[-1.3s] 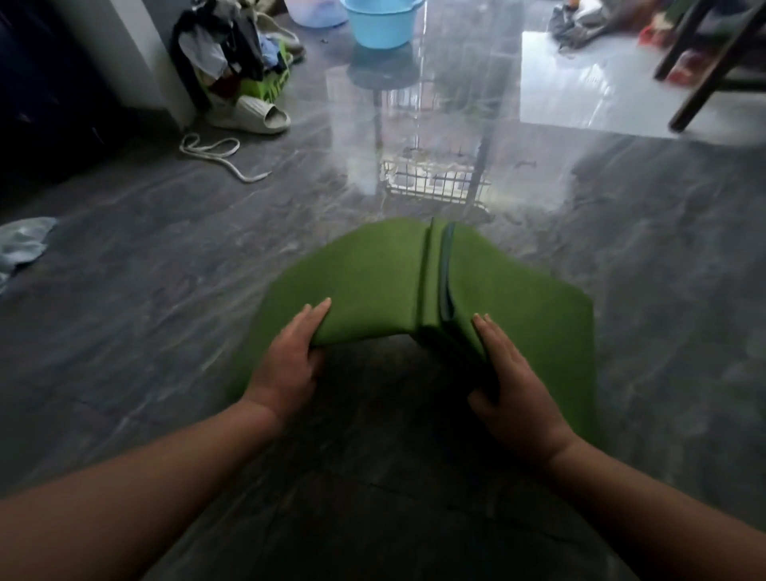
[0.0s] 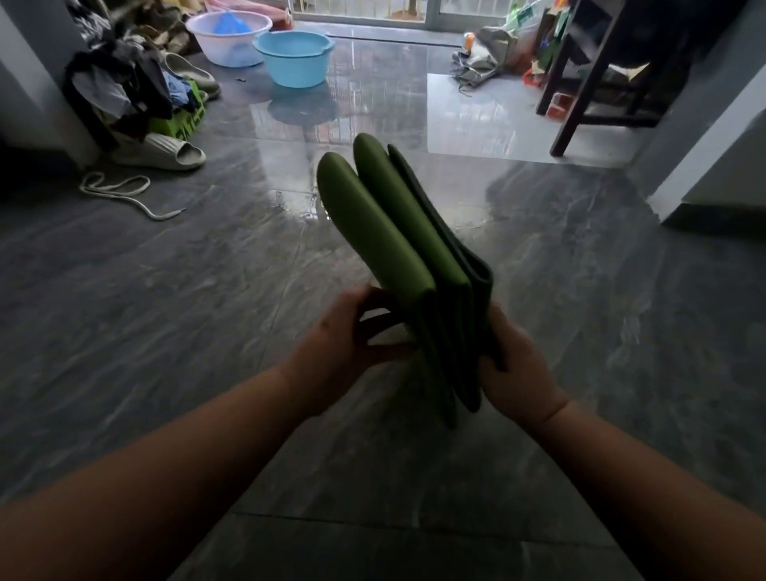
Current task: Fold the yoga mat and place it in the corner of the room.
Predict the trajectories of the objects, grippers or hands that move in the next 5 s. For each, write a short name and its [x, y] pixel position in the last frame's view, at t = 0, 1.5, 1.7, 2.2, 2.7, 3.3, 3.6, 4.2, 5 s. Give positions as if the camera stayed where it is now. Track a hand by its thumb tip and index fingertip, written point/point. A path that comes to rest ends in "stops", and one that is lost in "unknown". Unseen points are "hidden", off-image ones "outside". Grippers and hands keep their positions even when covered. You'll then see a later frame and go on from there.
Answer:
green yoga mat: [413, 264] [401, 379] [405, 381] [407, 383] [418, 419] [417, 426] [417, 419] [417, 426] [417, 429]
left hand: [381, 291]/[401, 304] [425, 481]/[416, 521] [406, 474]/[404, 489] [336, 417]/[308, 376] [370, 494]/[324, 441] [363, 491]/[342, 440] [393, 507]/[399, 447] [388, 441]/[382, 377] [395, 379]/[392, 337]
right hand: [485, 349]/[466, 283] [489, 494]/[458, 451] [451, 470]/[455, 437] [450, 465]/[488, 416] [481, 492]/[515, 442] [488, 505]/[509, 455] [449, 502]/[465, 443] [445, 435]/[466, 375] [438, 371]/[452, 334]

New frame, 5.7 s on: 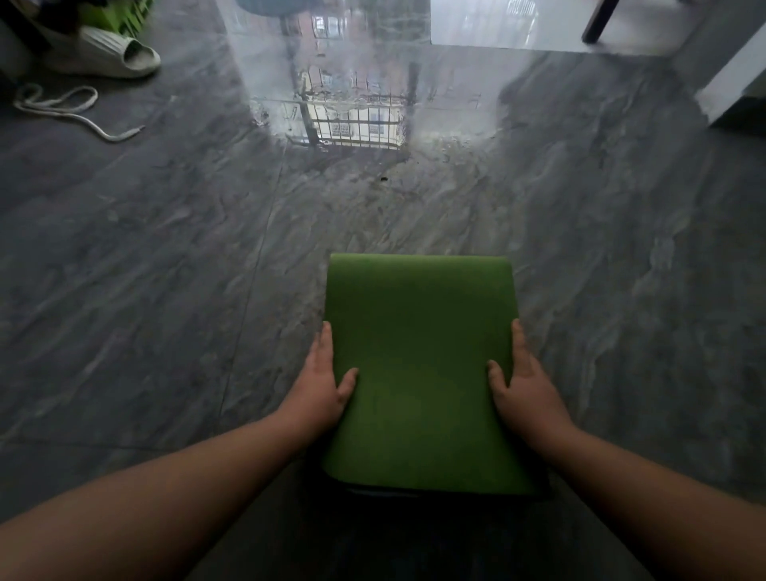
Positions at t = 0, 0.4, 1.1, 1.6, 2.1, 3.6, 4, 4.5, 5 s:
green yoga mat: [424, 369] [426, 367] [439, 375] hidden hidden hidden hidden hidden hidden
left hand: [355, 371]/[321, 323] [351, 374]/[322, 344] [347, 381]/[313, 341] unknown
right hand: [490, 363]/[518, 320] [495, 367]/[520, 327] [529, 378]/[552, 336] unknown

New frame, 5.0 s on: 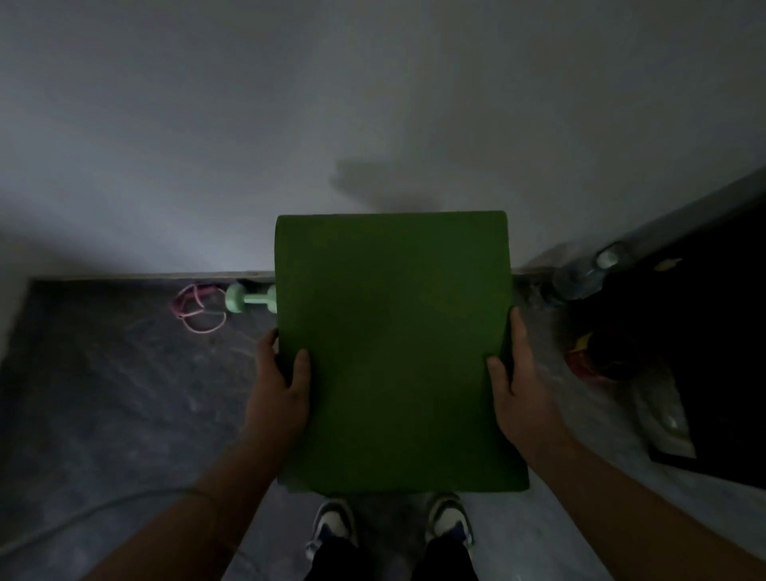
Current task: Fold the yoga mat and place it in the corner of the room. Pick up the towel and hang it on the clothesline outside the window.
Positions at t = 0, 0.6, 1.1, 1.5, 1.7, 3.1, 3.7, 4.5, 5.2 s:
green yoga mat: [397, 350] [373, 340] [370, 349] [372, 349] [372, 349] [371, 345] [357, 348] [357, 348] hidden
left hand: [305, 348]/[283, 324] [327, 338]/[315, 327] [325, 348]/[312, 336] [328, 343]/[317, 335] [331, 345]/[315, 334] [357, 402]/[355, 377] [265, 386]/[258, 347] unknown
right hand: [492, 351]/[520, 307] [418, 339]/[431, 320] [415, 351]/[429, 331] [413, 346]/[427, 329] [414, 347]/[428, 329] [393, 396]/[401, 369] [381, 385]/[397, 339] unknown

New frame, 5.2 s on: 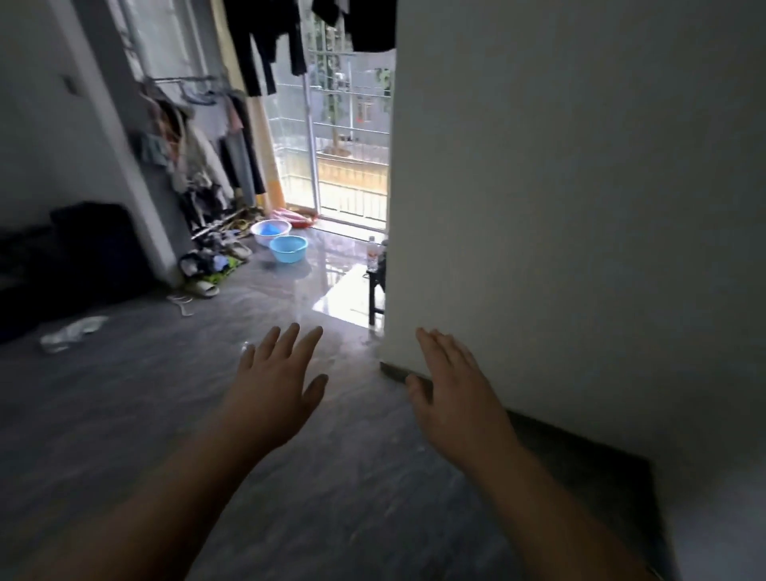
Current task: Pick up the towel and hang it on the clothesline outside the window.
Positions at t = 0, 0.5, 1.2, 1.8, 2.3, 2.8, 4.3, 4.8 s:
white cartoon-print towel: [72, 333] [72, 333] [72, 333] [72, 333] [72, 333] [72, 333] [17, 251] [12, 183]
left hand: [325, 371]/[316, 322] outside outside outside outside [13, 270]/[11, 270] [0, 241]/[1, 237] outside
right hand: [412, 374]/[421, 328] [23, 380]/[33, 335] outside outside outside [36, 263]/[35, 259] [16, 239]/[9, 233] outside

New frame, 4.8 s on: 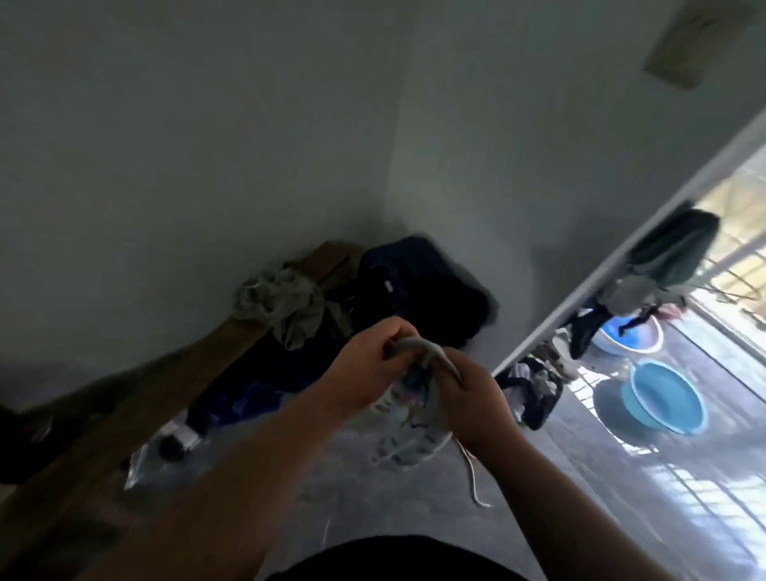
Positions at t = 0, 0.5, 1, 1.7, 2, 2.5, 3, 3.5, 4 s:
white cartoon-print towel: [413, 401] [606, 527] outside outside outside outside outside outside outside
left hand: [418, 352]/[416, 348] [624, 456]/[616, 449] outside outside outside outside outside outside outside
right hand: [432, 366]/[421, 377] outside outside outside outside outside outside outside outside

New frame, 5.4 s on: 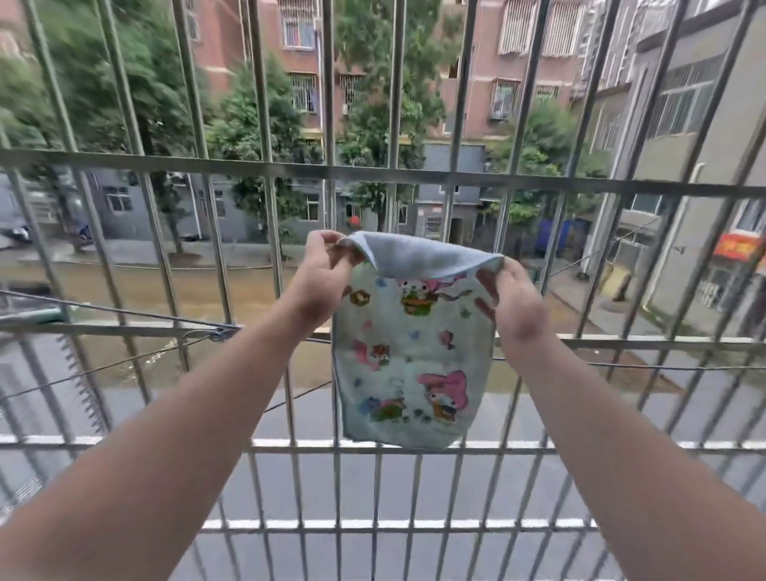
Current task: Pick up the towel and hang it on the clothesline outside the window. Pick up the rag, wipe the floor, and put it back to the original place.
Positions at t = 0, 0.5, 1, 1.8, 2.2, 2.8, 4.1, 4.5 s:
white cartoon-print towel: [413, 341] [400, 378] [395, 415] [424, 439] [424, 439] hidden hidden hidden
left hand: [354, 252]/[347, 243] [376, 369]/[377, 300] [378, 373]/[373, 361] [441, 423]/[453, 373] outside unknown
right hand: [498, 259]/[478, 259] [439, 350]/[453, 307] [434, 376]/[438, 374] [524, 441]/[528, 392] outside unknown

